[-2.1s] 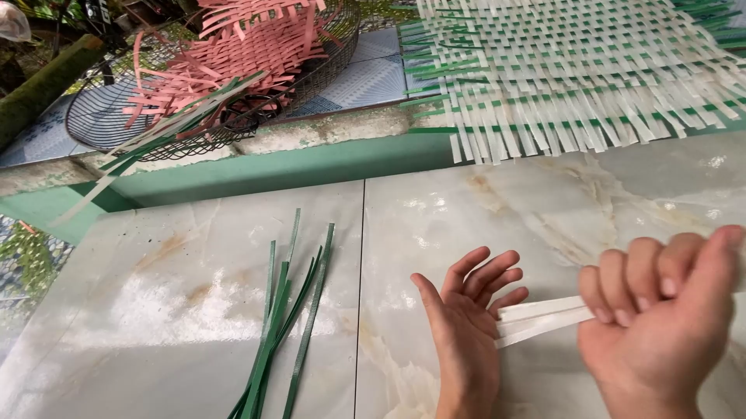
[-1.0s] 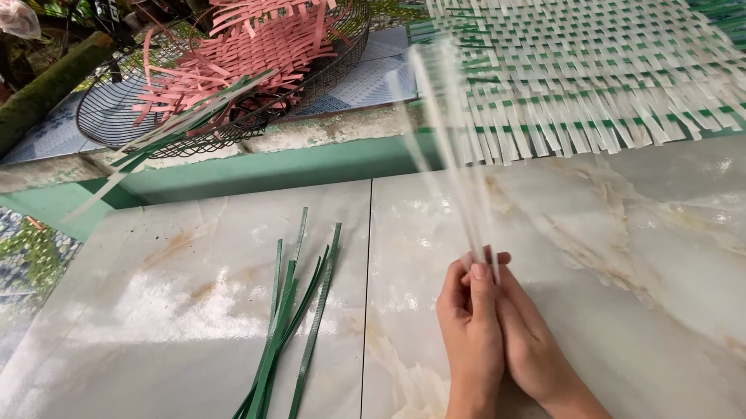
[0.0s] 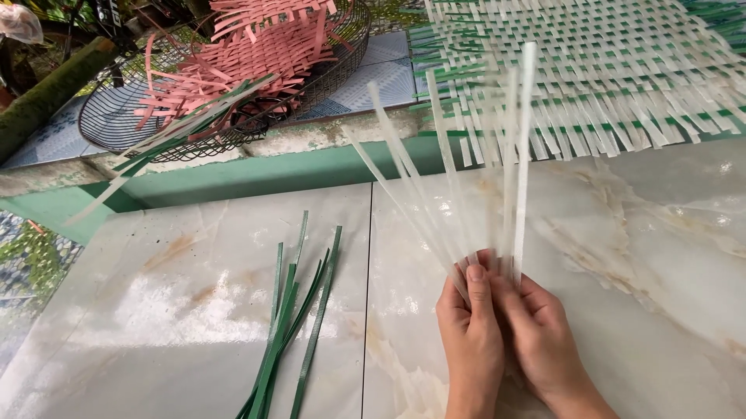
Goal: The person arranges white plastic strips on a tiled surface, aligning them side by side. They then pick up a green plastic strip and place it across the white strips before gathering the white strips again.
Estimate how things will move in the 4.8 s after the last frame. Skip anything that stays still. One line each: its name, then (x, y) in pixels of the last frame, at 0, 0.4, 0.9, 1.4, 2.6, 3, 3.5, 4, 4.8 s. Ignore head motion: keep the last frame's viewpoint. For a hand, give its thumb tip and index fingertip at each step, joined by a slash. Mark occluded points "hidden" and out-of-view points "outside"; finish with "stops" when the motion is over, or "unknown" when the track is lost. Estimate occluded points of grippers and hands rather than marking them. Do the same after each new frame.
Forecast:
bunch of white plastic strips: (487, 233) (495, 235) (489, 226) (485, 227) (474, 236) (468, 236) (569, 233) (526, 227) (473, 248)
left hand: (475, 268)/(496, 258) (479, 272)/(507, 266) (478, 272)/(507, 268) (474, 264)/(505, 263) (468, 281)/(495, 283) (486, 277)/(519, 289) (486, 302)/(520, 266) (444, 308)/(497, 260) (450, 288)/(505, 267)
right hand: (503, 275)/(483, 280) (502, 285)/(481, 278) (502, 288)/(469, 287) (498, 284)/(464, 295) (510, 286)/(483, 315) (509, 286)/(486, 298) (532, 273)/(522, 284) (497, 283)/(475, 292) (482, 298)/(471, 292)

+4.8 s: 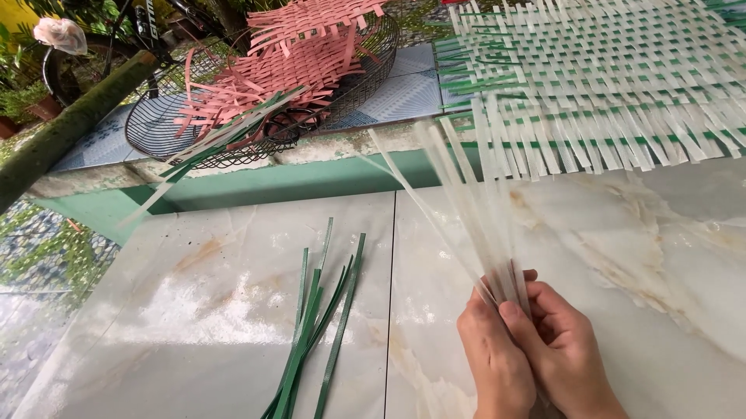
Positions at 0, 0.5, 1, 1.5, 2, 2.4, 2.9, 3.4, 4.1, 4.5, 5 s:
bunch of white plastic strips: (499, 258) (507, 258) (509, 262) (510, 265) (507, 263) (507, 264) (512, 264) (520, 266) (524, 275) stops
left hand: (476, 297)/(532, 278) (482, 290)/(522, 326) (495, 292)/(526, 289) (492, 290)/(523, 293) (491, 283)/(514, 312) (486, 284)/(513, 306) (494, 280)/(510, 293) (500, 276)/(516, 302) (488, 279)/(507, 288) (503, 279)/(520, 291) (503, 281)/(511, 315)
right hand: (507, 309)/(495, 302) (539, 299)/(532, 340) (507, 306)/(502, 306) (517, 304)/(509, 314) (515, 303)/(513, 323) (512, 301)/(498, 303) (517, 294)/(497, 300) (518, 292)/(531, 325) (524, 287)/(521, 302) (521, 291)/(518, 289) (525, 291)/(520, 288)

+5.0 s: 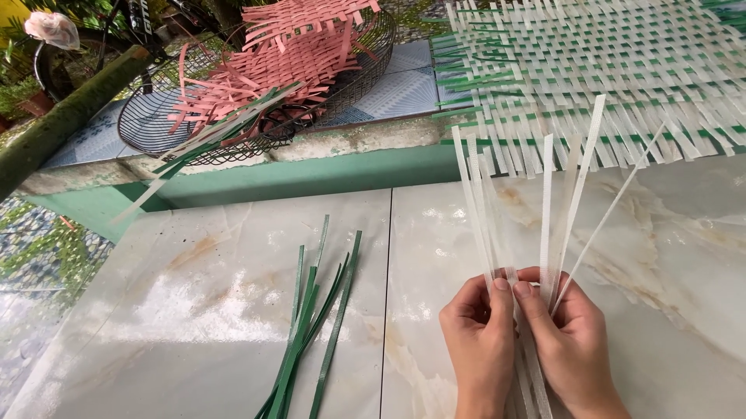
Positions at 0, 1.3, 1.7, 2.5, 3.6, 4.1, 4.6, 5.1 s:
left hand: (501, 279)/(509, 312) (501, 278)/(515, 305) (501, 278)/(514, 308) (500, 280)/(522, 287) (507, 280)/(528, 289) (503, 278)/(520, 292) (506, 283)/(515, 302) (506, 280)/(504, 309)
right hand: (523, 289)/(518, 285) (522, 288)/(516, 282) (520, 289)/(517, 281) (523, 288)/(515, 283) (522, 287)/(518, 292) (522, 283)/(518, 308) (526, 289)/(532, 321) (520, 287)/(498, 303)

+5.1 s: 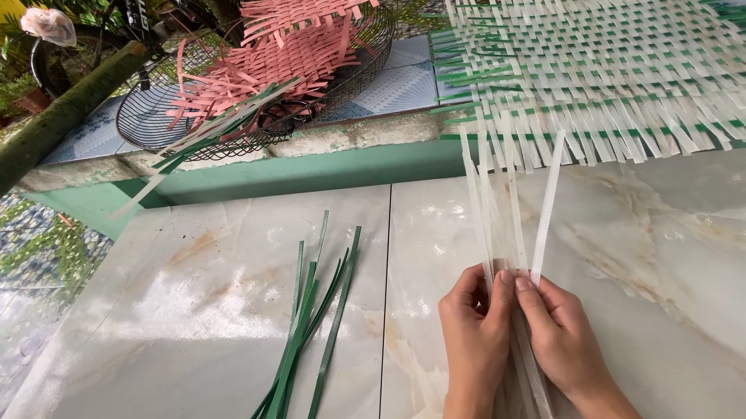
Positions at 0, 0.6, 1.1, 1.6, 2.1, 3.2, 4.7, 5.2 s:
bunch of white plastic strips: (509, 263) (515, 304) (528, 412) outside outside (498, 416) outside outside
left hand: (505, 274)/(502, 303) (498, 298)/(509, 314) (493, 408)/(494, 417) outside/(483, 408) outside/(483, 400) (449, 408)/(439, 377) outside outside
right hand: (519, 281)/(497, 297) (532, 300)/(502, 310) (549, 418)/(540, 389) outside outside/(521, 398) outside/(493, 391) outside/(507, 405) outside/(513, 403)

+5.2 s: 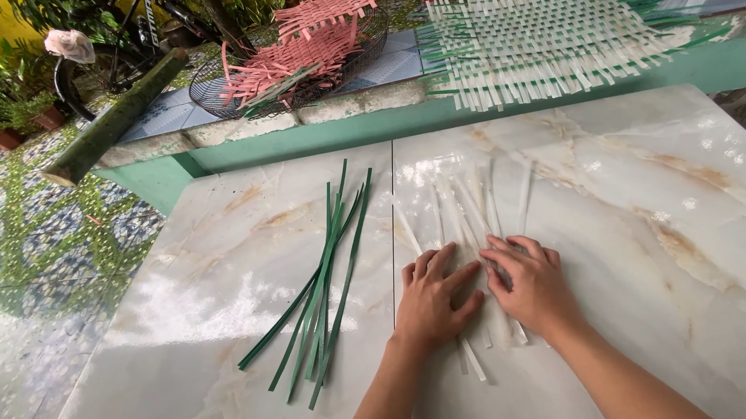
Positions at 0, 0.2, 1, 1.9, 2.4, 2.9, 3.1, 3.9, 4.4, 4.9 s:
left hand: (479, 295)/(477, 266) (476, 293)/(471, 265) (466, 289)/(465, 263) (467, 289)/(464, 262) (442, 279)/(443, 261) (441, 271)/(438, 254) (435, 271)/(437, 254) (413, 277)/(418, 261) (408, 261)/(413, 245) (410, 264)/(417, 252)
right hand: (491, 274)/(481, 256) (496, 271)/(487, 255) (496, 277)/(478, 258) (483, 277)/(475, 258) (495, 265)/(487, 251) (496, 263)/(489, 249) (497, 262)/(490, 250) (501, 261)/(493, 251) stops

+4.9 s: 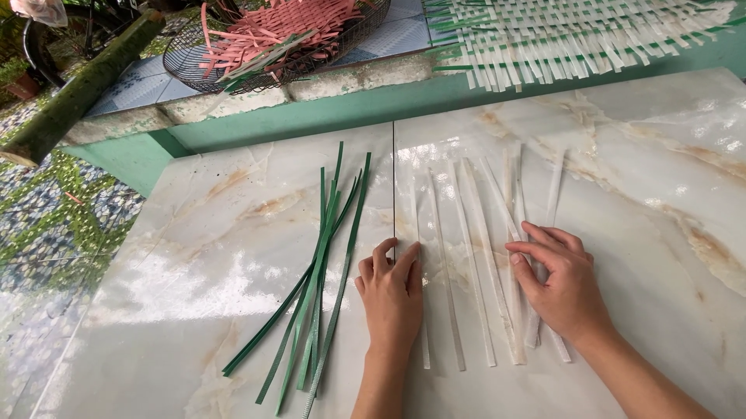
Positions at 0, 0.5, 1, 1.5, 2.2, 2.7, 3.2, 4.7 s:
right hand: (517, 260)/(507, 251) (517, 260)/(507, 251) (512, 263)/(516, 246) (520, 257)/(517, 247) (535, 270)/(525, 251) (530, 266)/(519, 250) (525, 268)/(516, 255) (525, 267)/(513, 247)

